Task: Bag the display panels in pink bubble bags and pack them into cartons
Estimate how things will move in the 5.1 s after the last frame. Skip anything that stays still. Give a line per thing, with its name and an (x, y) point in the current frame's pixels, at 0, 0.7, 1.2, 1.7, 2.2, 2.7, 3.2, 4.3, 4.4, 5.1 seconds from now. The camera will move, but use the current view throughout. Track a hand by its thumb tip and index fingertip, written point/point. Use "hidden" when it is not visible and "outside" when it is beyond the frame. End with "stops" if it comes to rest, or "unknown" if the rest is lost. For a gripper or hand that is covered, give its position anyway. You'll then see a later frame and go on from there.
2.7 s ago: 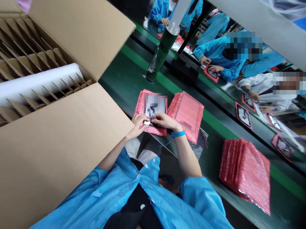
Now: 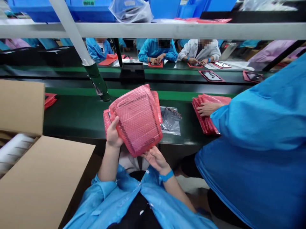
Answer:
pink bubble bag: (137, 121) (141, 129) (125, 123) (120, 123) stops
display panel: (138, 122) (145, 137) (174, 153) (126, 119) (120, 120) stops
black flex cable: hidden hidden hidden hidden hidden hidden (183, 134) (177, 113) (174, 111) (116, 122)
left hand: (119, 116)/(126, 115) (119, 111)/(121, 110) (112, 109)/(113, 107) (117, 130)/(117, 123) (119, 136)/(121, 132) (119, 136)/(121, 134) (119, 136)/(121, 134) (119, 135)/(121, 134) (119, 135)/(120, 134) (119, 136)/(117, 131)
right hand: (150, 151)/(146, 144) (158, 152)/(156, 154) (193, 148)/(192, 150) (134, 122)/(135, 122) (150, 129)/(151, 137) (169, 126)/(172, 123) (178, 141)/(186, 138) (169, 120)/(175, 122) (161, 119)/(166, 120) (113, 132)/(120, 131)

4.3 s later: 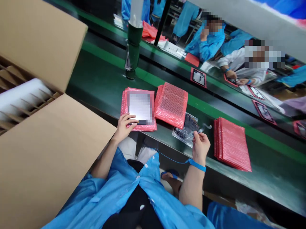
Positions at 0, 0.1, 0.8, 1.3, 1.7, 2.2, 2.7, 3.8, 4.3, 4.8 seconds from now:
pink bubble bag: (172, 104) (172, 104) (172, 104) (172, 104) (172, 104) (172, 104) (172, 104) (175, 106) (172, 127) (169, 98)
display panel: hidden hidden hidden hidden hidden hidden hidden (175, 107) (171, 128) (170, 129)
black flex cable: (205, 128) (206, 126) (137, 108) (137, 109) (136, 109) (136, 110) (136, 110) (136, 110) (136, 110) hidden
left hand: (136, 123)/(137, 122) (135, 123)/(137, 122) (134, 124)/(134, 118) (135, 124)/(134, 118) (135, 123)/(132, 112) (134, 123)/(136, 118) (135, 124)/(136, 117) (158, 131)/(158, 127) (166, 117)/(173, 124) (166, 105)/(172, 107)
right hand: (195, 131)/(197, 135) (189, 127)/(190, 129) (133, 118)/(138, 119) (133, 118)/(138, 119) (134, 120)/(141, 119) (139, 130)/(136, 123) (138, 129)/(136, 122) (177, 113)/(175, 114) (174, 145)/(170, 142) (176, 146)/(170, 142)

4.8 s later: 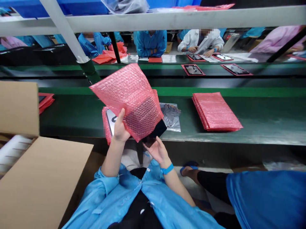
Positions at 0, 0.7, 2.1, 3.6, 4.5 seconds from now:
pink bubble bag: (129, 101) (119, 119) (115, 120) stops
display panel: (149, 124) (164, 116) (115, 118) stops
black flex cable: hidden hidden (165, 123) (112, 122) (113, 121)
left hand: (122, 107)/(132, 106) (106, 115)/(99, 109) (116, 132)/(116, 131) (116, 133)/(111, 126) (114, 133)/(115, 128)
right hand: (155, 136)/(151, 136) (166, 129)/(169, 129) (165, 122)/(171, 125) (111, 131)/(117, 129) (119, 134)/(115, 131)

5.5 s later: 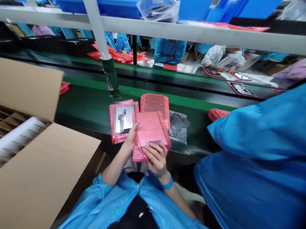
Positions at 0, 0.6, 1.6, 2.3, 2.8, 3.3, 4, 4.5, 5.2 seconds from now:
pink bubble bag: (150, 134) (140, 112) (124, 119) stops
display panel: (150, 135) (157, 141) (127, 116) (140, 108) (129, 114) stops
black flex cable: hidden hidden hidden hidden hidden hidden (171, 133) (174, 129) (136, 106)
left hand: (141, 121)/(150, 125) (124, 108)/(134, 108) (106, 125)/(105, 121) (112, 124)/(114, 119) (115, 125)/(116, 119) (117, 127)/(119, 121) (124, 130)/(127, 126) (124, 129)/(127, 127) (123, 129)/(125, 125)
right hand: (147, 157)/(143, 150) (164, 151)/(163, 151) (124, 132)/(121, 123) (148, 115)/(145, 109) (134, 127)/(136, 128) (139, 131)/(142, 123) (171, 132)/(173, 128) (176, 127)/(174, 131) (131, 119)/(134, 121)

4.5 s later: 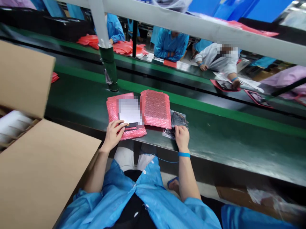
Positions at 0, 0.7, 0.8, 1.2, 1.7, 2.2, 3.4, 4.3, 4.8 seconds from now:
pink bubble bag: (156, 108) (156, 108) (156, 108) (156, 108) (156, 108) (156, 108) (156, 108) (148, 129) (139, 109)
display panel: hidden hidden hidden hidden hidden hidden hidden (150, 131) (157, 140)
black flex cable: (174, 128) (138, 104) (129, 110) (125, 114) (124, 114) (124, 115) (125, 114) (125, 114) hidden
left hand: (124, 127)/(127, 125) (123, 127)/(125, 123) (122, 127)/(124, 122) (122, 127)/(124, 123) (123, 127)/(123, 122) (123, 127)/(124, 123) (126, 128)/(127, 122) (145, 122)/(150, 123) (132, 108)/(141, 107)
right hand: (176, 126)/(174, 131) (133, 117)/(135, 119) (127, 118)/(131, 120) (123, 122)/(130, 122) (122, 122)/(129, 123) (122, 123)/(129, 123) (141, 127)/(142, 117) (155, 147)/(154, 140) (163, 147)/(159, 144)

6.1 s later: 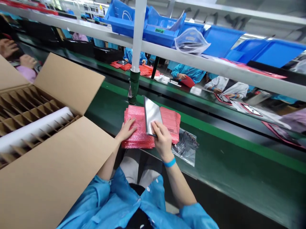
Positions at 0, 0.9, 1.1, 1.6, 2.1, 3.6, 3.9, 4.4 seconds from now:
display panel: (153, 117) (140, 121) stops
black flex cable: hidden hidden (182, 151) (185, 147) (135, 124) stops
left hand: (136, 126)/(136, 120) (135, 134)/(137, 133) (135, 134)/(137, 133) (134, 134)/(137, 134) (134, 135)/(135, 131) (134, 135)/(135, 130) (134, 135)/(135, 130) (134, 134)/(138, 129)
right hand: (153, 132)/(149, 125) (181, 154)/(186, 155) (181, 155)/(185, 159) (186, 147)/(189, 152) (134, 129)/(140, 130) (133, 128)/(139, 131) (133, 129)/(139, 132) (138, 132)/(138, 130)

